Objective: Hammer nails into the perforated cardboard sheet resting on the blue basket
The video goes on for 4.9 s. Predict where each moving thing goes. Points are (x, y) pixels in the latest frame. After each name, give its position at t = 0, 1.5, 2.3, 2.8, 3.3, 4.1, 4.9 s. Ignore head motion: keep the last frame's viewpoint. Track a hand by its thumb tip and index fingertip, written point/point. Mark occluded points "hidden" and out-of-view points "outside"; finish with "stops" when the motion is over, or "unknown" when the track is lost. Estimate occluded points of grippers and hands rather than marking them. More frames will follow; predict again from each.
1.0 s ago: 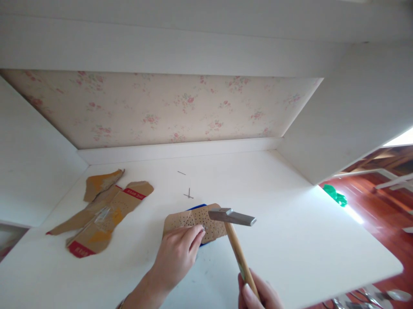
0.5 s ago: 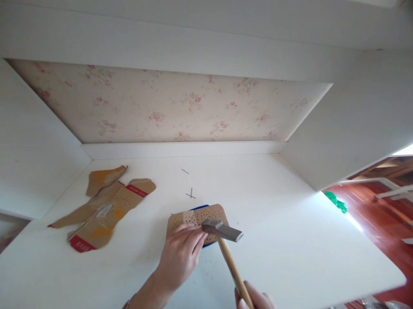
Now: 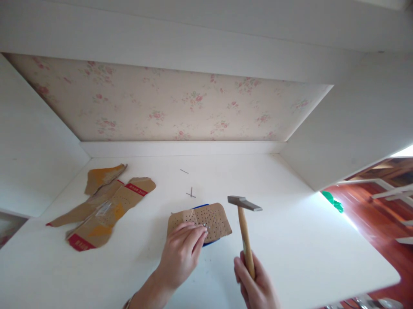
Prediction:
hammer with wooden handle: (245, 232) (240, 213) stops
right hand: (235, 249)/(239, 262) (230, 219)/(235, 227) (230, 220)/(235, 226) (230, 219)/(235, 225) (230, 219)/(234, 224) (231, 218)/(234, 227) (231, 218)/(233, 228)

